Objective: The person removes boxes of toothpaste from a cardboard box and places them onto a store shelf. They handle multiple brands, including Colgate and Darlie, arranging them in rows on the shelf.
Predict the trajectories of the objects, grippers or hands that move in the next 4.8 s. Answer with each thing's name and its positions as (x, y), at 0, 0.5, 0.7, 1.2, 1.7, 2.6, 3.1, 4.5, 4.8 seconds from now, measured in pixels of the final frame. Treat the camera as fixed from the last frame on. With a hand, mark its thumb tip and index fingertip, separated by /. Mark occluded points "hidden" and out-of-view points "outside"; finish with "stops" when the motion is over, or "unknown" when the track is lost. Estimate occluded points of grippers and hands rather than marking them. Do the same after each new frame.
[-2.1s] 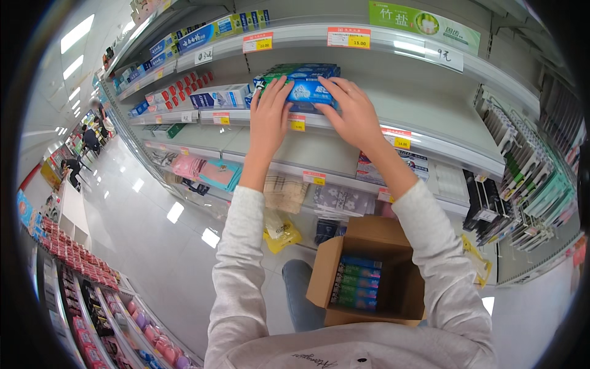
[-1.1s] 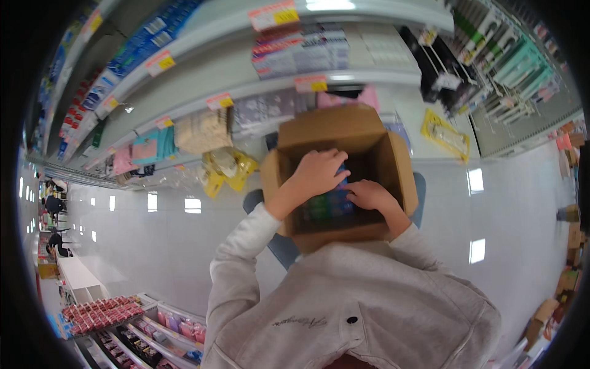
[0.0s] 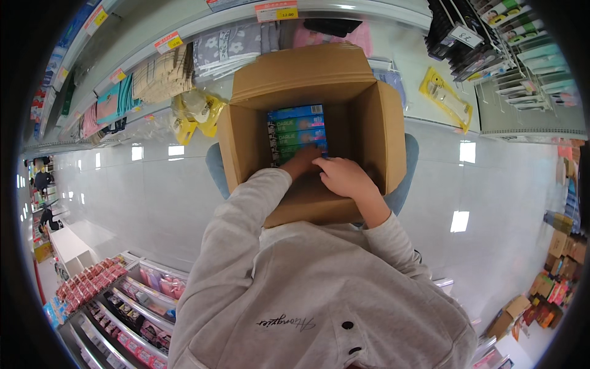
blue-green Darlie toothpaste box: hidden (311, 162) (311, 162) (300, 120) outside hidden hidden hidden hidden
left hand: (320, 167)/(317, 156) (311, 171)/(318, 159) (312, 170)/(321, 158) (311, 119)/(311, 87) (219, 29)/(164, 10) unknown
right hand: (325, 172)/(317, 163) (336, 162)/(334, 153) (330, 161)/(334, 144) (340, 126)/(343, 110) outside unknown

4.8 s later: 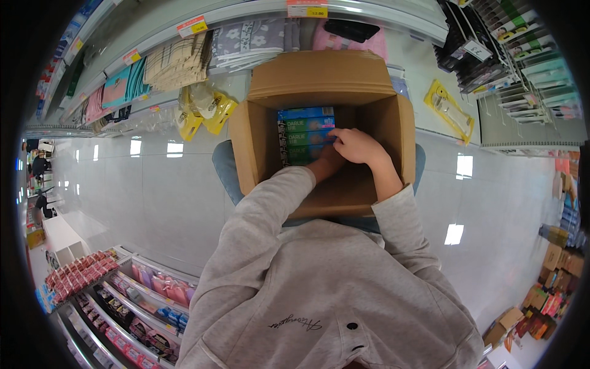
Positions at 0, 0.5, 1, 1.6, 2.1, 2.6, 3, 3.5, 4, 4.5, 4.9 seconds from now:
blue-green Darlie toothpaste box: hidden hidden (325, 147) (321, 111) (290, 18) hidden hidden hidden hidden hidden hidden
left hand: (344, 154)/(349, 145) (345, 151)/(350, 142) (335, 145)/(339, 140) (329, 127)/(334, 74) (258, 47)/outside unknown
right hand: (337, 144)/(330, 135) (337, 144)/(333, 136) (348, 128)/(343, 118) (335, 131)/(328, 83) (377, 36)/outside unknown

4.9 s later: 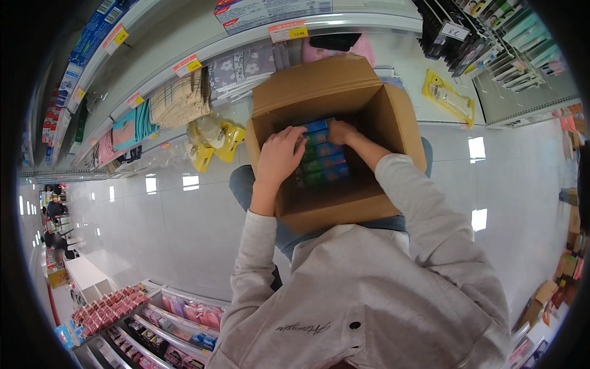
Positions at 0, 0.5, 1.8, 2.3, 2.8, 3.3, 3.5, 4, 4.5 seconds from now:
blue-green Darlie toothpaste box: (315, 148) (320, 148) (315, 148) (287, 75) hidden outside outside outside outside
left hand: (302, 141)/(303, 131) (303, 145)/(305, 137) (311, 146)/(308, 132) (282, 94)/(284, 63) unknown
right hand: (326, 138)/(331, 134) (331, 149)/(331, 147) (325, 127)/(333, 136) (352, 80)/(345, 53) unknown

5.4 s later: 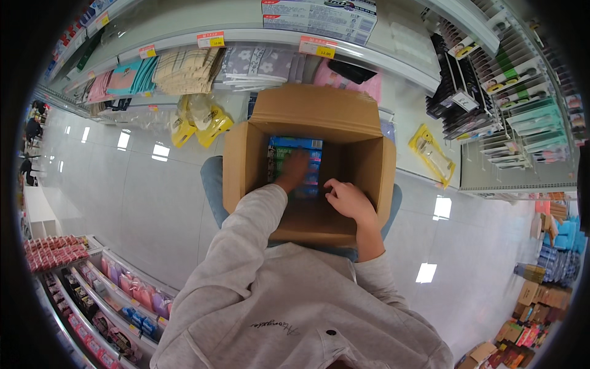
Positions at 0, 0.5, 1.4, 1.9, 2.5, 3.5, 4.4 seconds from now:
blue-green Darlie toothpaste box: (295, 169) (295, 169) (313, 173) (390, 89) hidden outside hidden
left hand: (304, 172)/(306, 156) (297, 178)/(299, 174) (309, 180)/(314, 168) (339, 67)/(360, 43) outside outside (361, 49)/(368, 35)
right hand: (328, 195)/(326, 188) (324, 196)/(323, 186) (328, 185)/(330, 163) (381, 127)/(405, 104) unknown

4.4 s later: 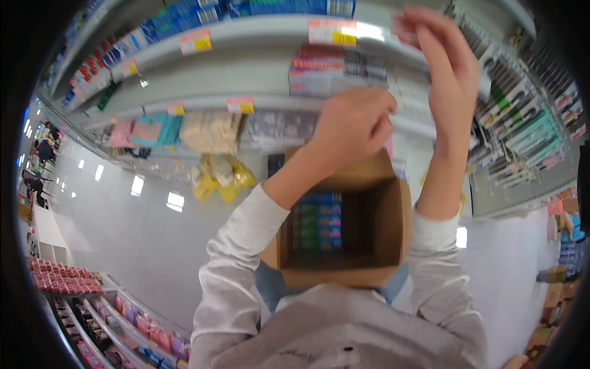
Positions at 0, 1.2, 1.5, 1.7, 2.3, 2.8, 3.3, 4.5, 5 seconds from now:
blue-green Darlie toothpaste box: hidden (319, 235) (340, 229) (335, 217) (450, 22) outside outside hidden hidden
left hand: (382, 119)/(387, 106) (324, 242)/(325, 230) (338, 236)/(340, 221) (340, 221)/(339, 206) outside outside/(307, 0) outside/(310, 0) (343, 32)/(343, 20) (337, 209)/(340, 203)
right hand: (419, 25)/(408, 19) (360, 251)/(357, 235) (357, 241)/(357, 212) (350, 237)/(357, 205) (464, 79)/(479, 54) outside outside (381, 181)/(375, 166) (345, 253)/(344, 241)

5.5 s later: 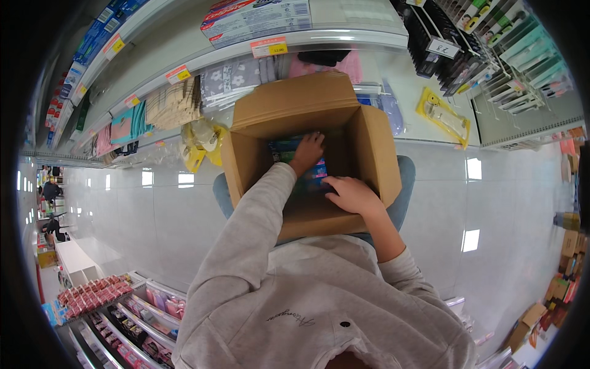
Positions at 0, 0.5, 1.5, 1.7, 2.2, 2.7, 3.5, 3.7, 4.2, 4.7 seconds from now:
blue-green Darlie toothpaste box: (295, 145) (335, 156) (306, 153) (314, 123) hidden outside outside outside hidden hidden
left hand: (318, 150)/(319, 146) (338, 156)/(336, 121) (301, 163)/(305, 139) (310, 136)/(311, 103) outside outside outside outside outside (340, 175)/(343, 168)
right hand: (327, 194)/(325, 181) (326, 175)/(351, 133) (336, 170)/(334, 149) (346, 147)/(352, 120) unknown

